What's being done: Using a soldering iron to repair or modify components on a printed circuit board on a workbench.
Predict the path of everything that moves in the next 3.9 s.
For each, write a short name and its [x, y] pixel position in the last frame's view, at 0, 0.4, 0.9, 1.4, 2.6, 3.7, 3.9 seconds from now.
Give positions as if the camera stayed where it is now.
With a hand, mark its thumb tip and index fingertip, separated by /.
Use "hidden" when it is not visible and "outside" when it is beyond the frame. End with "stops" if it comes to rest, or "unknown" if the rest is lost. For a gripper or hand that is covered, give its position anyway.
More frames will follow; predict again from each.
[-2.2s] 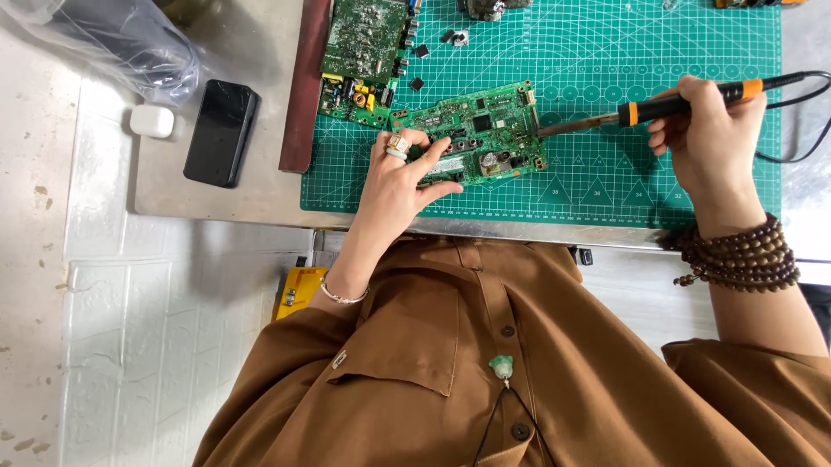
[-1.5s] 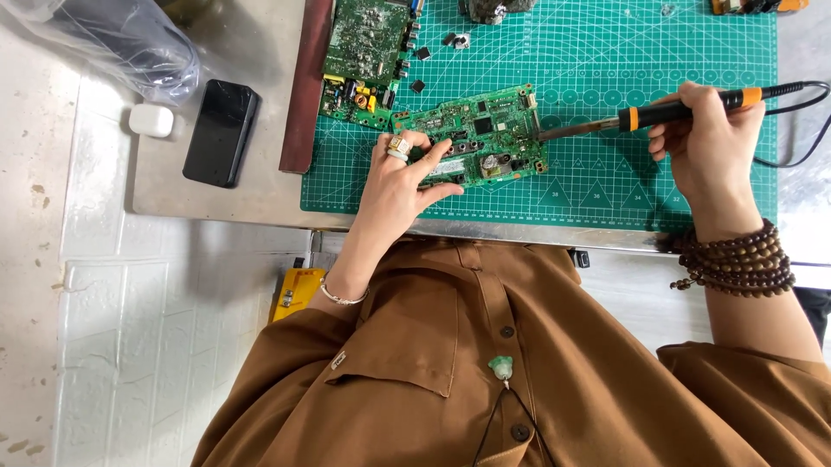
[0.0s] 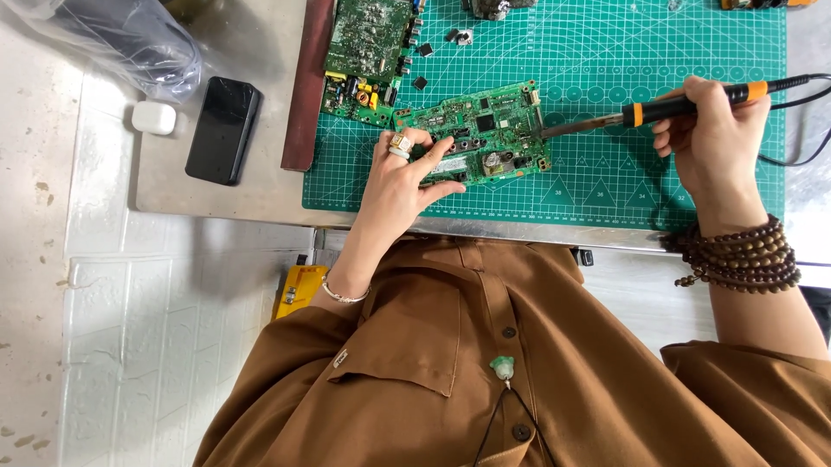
black and orange soldering iron: [654, 110] [648, 111] [653, 112] [651, 65] [665, 43] stops
green circuit board with black square chip: [478, 135] [478, 136] [473, 140] [476, 122] [491, 102] stops
left hand: [463, 188]/[450, 140] [461, 187]/[449, 140] [462, 191]/[448, 142] [480, 172]/[452, 129] [495, 156]/[467, 114] stops
right hand: [686, 78]/[674, 112] [681, 78]/[669, 111] [684, 80]/[667, 111] [678, 29]/[672, 60] [696, 7]/[687, 36] stops

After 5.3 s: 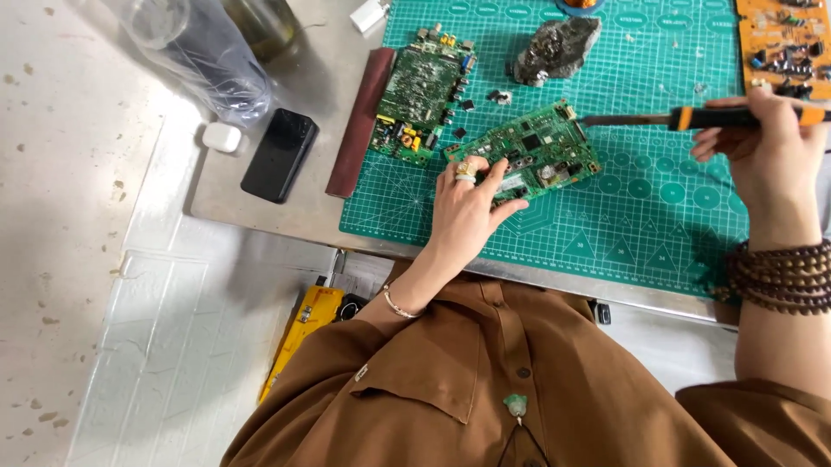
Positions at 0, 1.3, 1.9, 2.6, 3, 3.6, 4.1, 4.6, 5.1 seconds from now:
right hand: [757, 89]/[721, 103] [736, 110]/[704, 127] [735, 109]/[703, 126] [737, 106]/[713, 126] [738, 107]/[717, 125] [737, 107]/[718, 124] [739, 106]/[717, 124] [740, 106]/[710, 122] [741, 105]/[711, 122]

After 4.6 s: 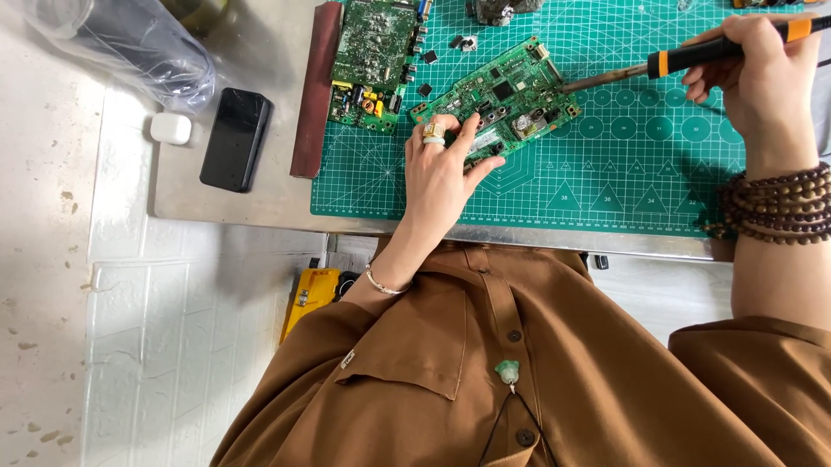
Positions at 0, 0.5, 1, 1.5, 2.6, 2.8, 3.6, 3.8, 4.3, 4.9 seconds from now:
black and orange soldering iron: [683, 57] [683, 57] [680, 60] [684, 64] [679, 66] [672, 80] [671, 84] [671, 81] [667, 79] [664, 84]
green circuit board with black square chip: [499, 102] [500, 102] [501, 103] [501, 102] [491, 120] [489, 121] [488, 123] stops
left hand: [501, 158]/[475, 115] [501, 158]/[476, 117] [501, 159]/[476, 118] [500, 158]/[477, 118] [478, 174]/[466, 129] [471, 175]/[462, 135] stops
right hand: [728, 22]/[696, 46] [729, 21]/[696, 45] [726, 24]/[696, 45] [735, 25]/[704, 45] [725, 30]/[693, 50] [713, 42]/[682, 62] [709, 49]/[682, 66] [710, 48]/[682, 70] [703, 44]/[680, 71] [699, 50]/[668, 74]

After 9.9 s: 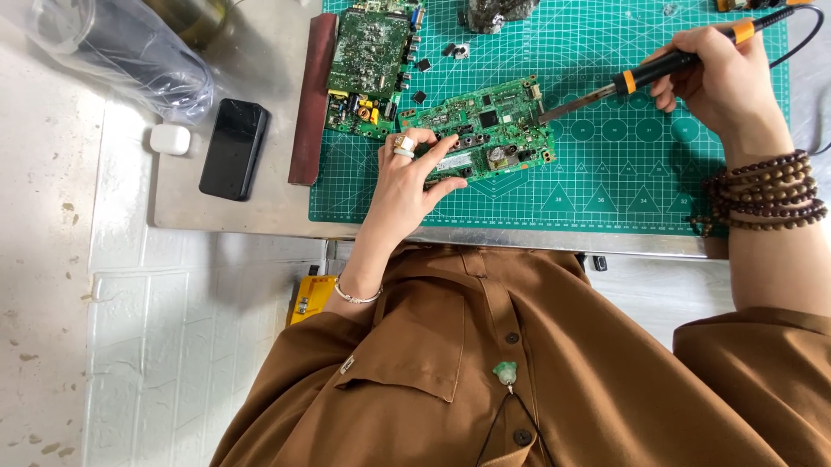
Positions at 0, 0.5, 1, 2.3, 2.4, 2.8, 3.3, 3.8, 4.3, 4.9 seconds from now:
right hand: [677, 38]/[654, 63] [679, 38]/[665, 62] [684, 37]/[668, 62] [685, 38]/[672, 57] [686, 39]/[670, 60] [690, 41]/[679, 63] [690, 43]/[683, 63] [682, 41]/[660, 68] [681, 45]/[655, 70] [678, 43]/[653, 69]

